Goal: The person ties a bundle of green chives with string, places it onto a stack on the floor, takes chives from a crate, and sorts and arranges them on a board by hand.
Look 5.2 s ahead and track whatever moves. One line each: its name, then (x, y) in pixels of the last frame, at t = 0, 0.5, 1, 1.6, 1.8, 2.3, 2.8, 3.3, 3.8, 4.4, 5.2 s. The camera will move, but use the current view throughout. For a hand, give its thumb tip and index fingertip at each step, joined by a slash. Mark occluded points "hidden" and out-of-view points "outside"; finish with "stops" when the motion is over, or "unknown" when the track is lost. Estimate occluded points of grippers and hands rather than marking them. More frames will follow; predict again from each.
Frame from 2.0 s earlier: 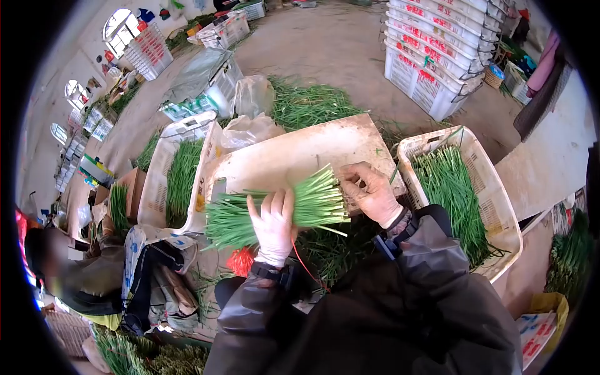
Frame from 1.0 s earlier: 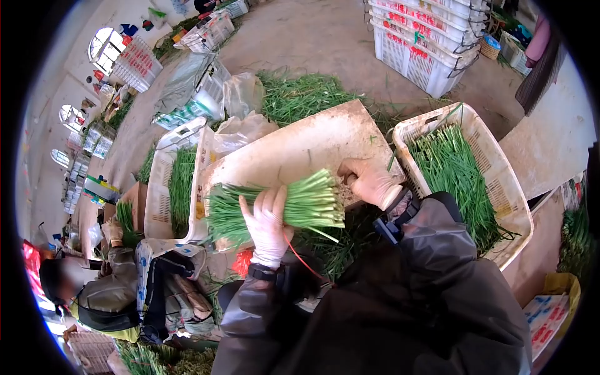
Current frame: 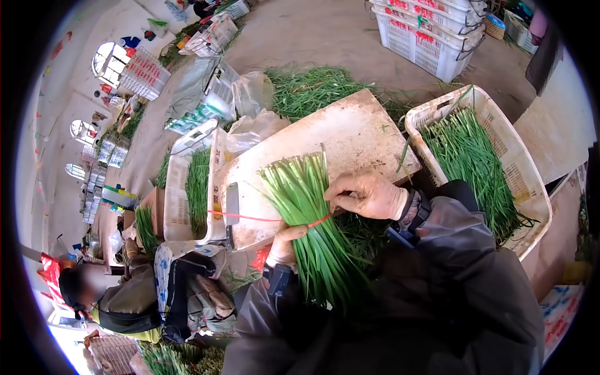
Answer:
chive bundle tied with red string: (314, 228) (323, 223) (324, 227) (330, 230) (329, 230) (328, 238) (333, 244) (294, 241) (291, 234) (297, 227) (378, 129)
left hand: (304, 230)/(314, 200) (310, 223)/(319, 199) (324, 230)/(323, 203) (336, 232)/(334, 205) (337, 231)/(335, 206) (341, 234)/(331, 209) (349, 240)/(347, 215) (311, 242)/(312, 213) (301, 223)/(303, 201) (298, 209)/(298, 193) (357, 246)/(349, 212)
right hand: (338, 201)/(331, 198) (351, 217)/(345, 215) (339, 184)/(336, 150) (349, 182)/(347, 175) (344, 189)/(345, 179) (328, 198)/(325, 150) (346, 151)/(345, 153) (355, 143)/(351, 146) (313, 250)/(301, 214) (321, 230)/(313, 211) (366, 146)/(371, 109)

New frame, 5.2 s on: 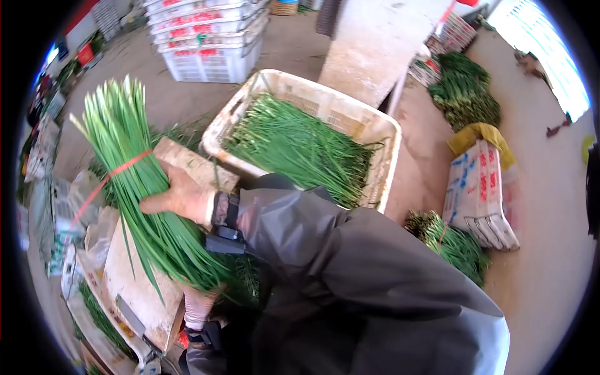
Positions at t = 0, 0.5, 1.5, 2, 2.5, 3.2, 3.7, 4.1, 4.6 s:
chive bundle tied with red string: (145, 187) (427, 136) (424, 293) (453, 263) (463, 317) stops
left hand: (223, 285)/(196, 261) (241, 264)/(233, 240) (255, 268)/(252, 261) (243, 270)/(241, 264) (236, 270)/(232, 264) (233, 273)/(228, 268) (233, 274)/(229, 267) (237, 275)/(232, 269) (243, 280)/(233, 273)
right hand: (144, 210)/(139, 170) (441, 124)/(432, 113) (407, 313)/(407, 302) (433, 272)/(436, 266) (471, 317)/(466, 320) (433, 304)/(433, 307) (392, 340)/(395, 339) (386, 349)/(385, 347) (388, 321)/(390, 322)

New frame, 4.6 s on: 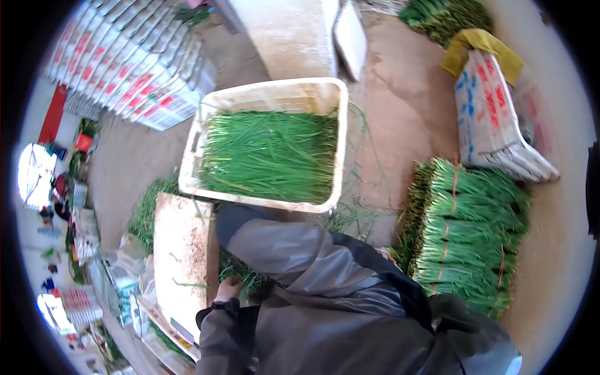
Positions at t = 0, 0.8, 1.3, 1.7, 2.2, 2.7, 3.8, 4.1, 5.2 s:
piece of red string: hidden hidden hidden (241, 344) (230, 348) (131, 316) (187, 252) stops
left hand: (244, 284)/(238, 279) (185, 327)/(187, 328) (243, 354)/(243, 353) (235, 350)/(238, 349) (225, 352)/(227, 351) (130, 333)/(130, 329) (212, 290)/(210, 291) (258, 304)/(255, 298) (206, 292)/(195, 290)
right hand: (411, 295)/(415, 295) (339, 171)/(345, 173) (336, 173)/(334, 165) (336, 171)/(336, 163) (333, 174)/(333, 165) (330, 177)/(329, 170) (324, 182)/(325, 176) (304, 175)/(307, 163) (313, 178)/(308, 157)

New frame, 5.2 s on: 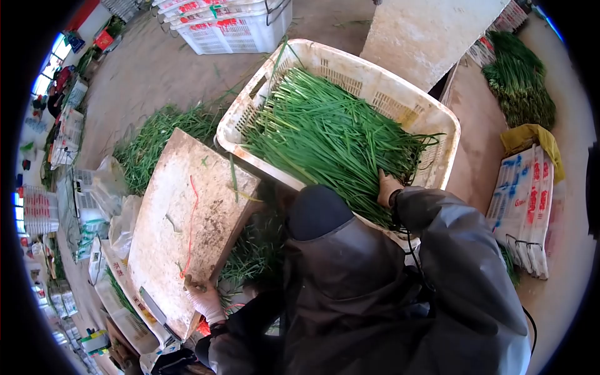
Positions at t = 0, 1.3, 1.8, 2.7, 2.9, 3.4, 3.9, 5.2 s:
loose bunch of green chives: (342, 164) (351, 142) (358, 118) (346, 172) (345, 172) (346, 170) (349, 160) (362, 151)
left hand: (207, 282)/(192, 275) (198, 275)/(179, 269) (197, 274)/(179, 270) (194, 273)/(179, 268) (192, 274)/(178, 269) (193, 273)/(179, 267) (195, 274)/(183, 270) (188, 283)/(176, 279)
right hand: (382, 196)/(383, 170) (401, 158)/(388, 138) (389, 160)/(383, 146) (372, 220)/(383, 199) (370, 219)/(381, 198) (375, 218)/(377, 196) (390, 191)/(390, 165) (420, 162)/(402, 144)

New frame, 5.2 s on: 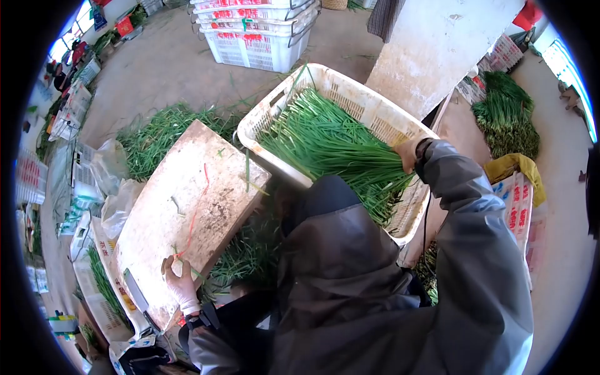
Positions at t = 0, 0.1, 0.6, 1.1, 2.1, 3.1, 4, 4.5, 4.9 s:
loose bunch of green chives: (361, 161) (366, 155) (402, 126) (370, 52) (206, 135) (237, 118) (265, 113) (253, 116) (182, 172)
left hand: (184, 264)/(172, 259) (184, 264)/(172, 259) (198, 268)/(185, 263) (204, 271)/(200, 271) (191, 254)/(172, 243) (220, 248)/(225, 245) (183, 233)/(166, 215) (245, 266)/(234, 247) (209, 232)/(207, 203)
right hand: (410, 172)/(394, 158) (416, 167)/(400, 156) (448, 151)/(433, 131) (399, 93)/(388, 92) (222, 152)/(218, 154) (239, 142)/(233, 138) (264, 122)/(252, 120) (250, 138)/(244, 139) (213, 228)/(211, 193)

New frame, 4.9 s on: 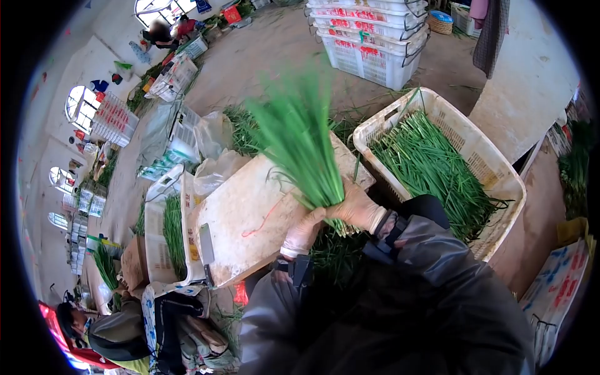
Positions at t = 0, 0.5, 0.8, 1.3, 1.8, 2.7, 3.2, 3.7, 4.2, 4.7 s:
loose bunch of green chives: (307, 155) (260, 158) (287, 148) (295, 153) (295, 156) (247, 211) (244, 216) (240, 220) (235, 224) (231, 237)
left hand: (321, 210)/(320, 187) (301, 185)/(287, 167) (320, 180)/(313, 169) (315, 182)/(312, 168) (319, 190)/(310, 177) (263, 208)/(257, 205) (259, 213)/(254, 210) (253, 212)/(246, 210) (241, 222)/(236, 203) (240, 245)/(238, 212)
right hand: (323, 208)/(327, 180) (305, 219)/(303, 169) (310, 196)/(305, 167) (307, 189)/(312, 171) (312, 204)/(309, 187) (340, 265)/(319, 262) (355, 282)/(353, 273) (345, 284)/(344, 281) (347, 267)/(351, 262) (314, 269)/(300, 258)

